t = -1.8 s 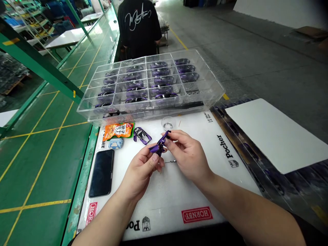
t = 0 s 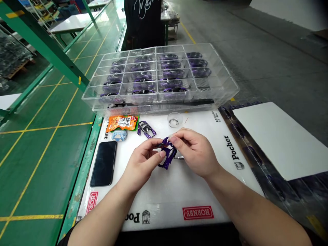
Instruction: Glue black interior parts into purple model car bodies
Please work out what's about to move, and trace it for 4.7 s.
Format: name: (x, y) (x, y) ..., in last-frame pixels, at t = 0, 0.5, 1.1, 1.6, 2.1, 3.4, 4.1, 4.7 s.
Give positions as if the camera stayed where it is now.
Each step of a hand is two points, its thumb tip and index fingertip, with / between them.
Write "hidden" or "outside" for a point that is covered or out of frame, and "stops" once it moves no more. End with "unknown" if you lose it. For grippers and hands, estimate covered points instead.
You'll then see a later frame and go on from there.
purple model car body: (167, 152) (167, 155) (167, 154) (167, 153) (166, 153) (169, 150) (167, 145) (165, 150)
left hand: (167, 151)/(166, 144) (166, 153)/(165, 148) (164, 152)/(164, 147) (162, 150)/(166, 146) (162, 149)/(162, 148) (177, 162)/(168, 137) (168, 153)/(164, 137) (163, 147)/(167, 141)
right hand: (169, 136)/(169, 143) (169, 140)/(169, 147) (168, 140)/(169, 147) (168, 140)/(169, 148) (168, 140)/(169, 148) (173, 131)/(173, 126) (166, 142)/(165, 133) (170, 135)/(168, 134)

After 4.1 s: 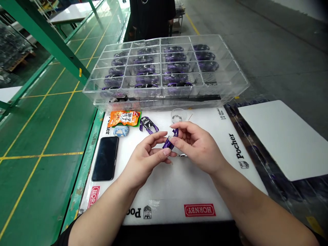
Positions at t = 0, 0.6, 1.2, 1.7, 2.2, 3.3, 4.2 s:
left hand: (172, 149)/(167, 134) (167, 144)/(171, 137) (172, 154)/(162, 133) (172, 153)/(167, 137) (172, 156)/(167, 142) (172, 155)/(167, 142) (170, 155)/(168, 140)
right hand: (170, 138)/(169, 129) (174, 131)/(172, 131) (183, 126)/(183, 127) (186, 133)/(188, 132) (185, 135)/(187, 133) (185, 133)/(186, 133) (184, 135)/(184, 135)

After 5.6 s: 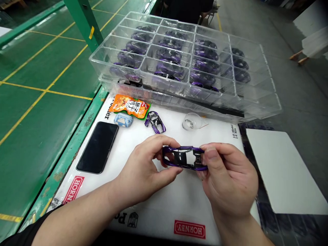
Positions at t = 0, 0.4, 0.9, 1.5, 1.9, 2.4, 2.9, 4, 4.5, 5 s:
purple model car body: (184, 158) (183, 150) (194, 164) (206, 192) (209, 198) (205, 175) (203, 169) (189, 160) (201, 171) (207, 180)
left hand: (179, 168)/(180, 151) (183, 167)/(174, 144) (189, 184)/(181, 152) (193, 214)/(188, 168) (195, 219)/(189, 168) (205, 201)/(186, 156) (198, 190)/(188, 156) (178, 165)/(185, 158) (192, 190)/(189, 158) (197, 202)/(192, 164)
right hand: (199, 149)/(199, 146) (203, 154)/(209, 129) (182, 181)/(193, 149) (180, 209)/(198, 170) (179, 203)/(203, 179) (187, 193)/(207, 164) (182, 191)/(200, 154) (211, 157)/(210, 151) (191, 201)/(195, 155) (191, 217)/(190, 166)

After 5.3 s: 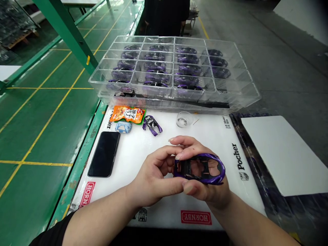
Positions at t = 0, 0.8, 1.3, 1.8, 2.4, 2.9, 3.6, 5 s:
purple model car body: (198, 169) (200, 166) (180, 148) (175, 147) (175, 145) (173, 142) (175, 142) (176, 144)
left hand: (192, 189)/(185, 156) (191, 185)/(188, 154) (178, 162)/(171, 141) (175, 160)/(171, 135) (173, 156)/(172, 136) (172, 153)/(167, 132) (173, 153)/(168, 133) (177, 154)/(172, 140)
right hand: (182, 192)/(181, 159) (177, 181)/(183, 161) (192, 159)/(187, 127) (193, 140)/(185, 134) (193, 139)/(185, 133) (188, 145)/(186, 129) (190, 142)/(188, 131) (179, 151)/(185, 135)

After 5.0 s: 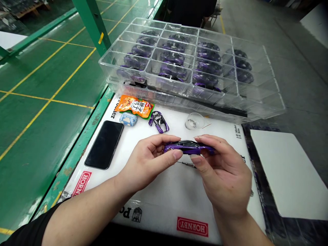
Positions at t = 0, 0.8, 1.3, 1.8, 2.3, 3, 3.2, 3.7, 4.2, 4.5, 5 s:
purple model car body: (189, 148) (192, 154) (190, 152) (185, 151) (183, 151) (191, 154) (192, 156) (196, 160) (192, 157) stops
left hand: (190, 160)/(183, 142) (190, 158)/(187, 150) (188, 161)/(184, 144) (188, 162)/(180, 139) (186, 159)/(177, 137) (188, 165)/(180, 140) (188, 167)/(180, 141) (188, 172)/(185, 144) (184, 173)/(188, 145) (186, 170)/(189, 149) (180, 160)/(186, 149)
right hand: (190, 155)/(200, 140) (188, 159)/(204, 145) (189, 158)/(202, 144) (187, 158)/(195, 147) (185, 160)/(193, 152) (189, 163)/(201, 139) (190, 165)/(204, 142) (193, 171)/(215, 145) (217, 163)/(212, 140) (217, 159)/(213, 143) (212, 158)/(210, 145)

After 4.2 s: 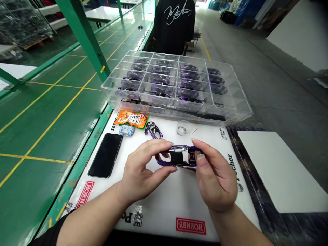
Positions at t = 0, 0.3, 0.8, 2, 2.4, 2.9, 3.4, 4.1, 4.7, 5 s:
left hand: (175, 170)/(173, 146) (176, 168)/(174, 149) (171, 161)/(173, 149) (171, 160)/(173, 152) (172, 160)/(174, 153) (172, 161)/(176, 153) (172, 162)/(175, 152) (172, 163)/(175, 151) (174, 163)/(175, 149) (173, 163)/(175, 148)
right hand: (198, 159)/(192, 141) (198, 156)/(193, 144) (195, 156)/(191, 146) (192, 153)/(188, 144) (191, 153)/(187, 144) (191, 152)/(188, 143) (191, 151)/(188, 143) (190, 151)/(188, 143) (193, 151)/(191, 142) (194, 151)/(192, 142)

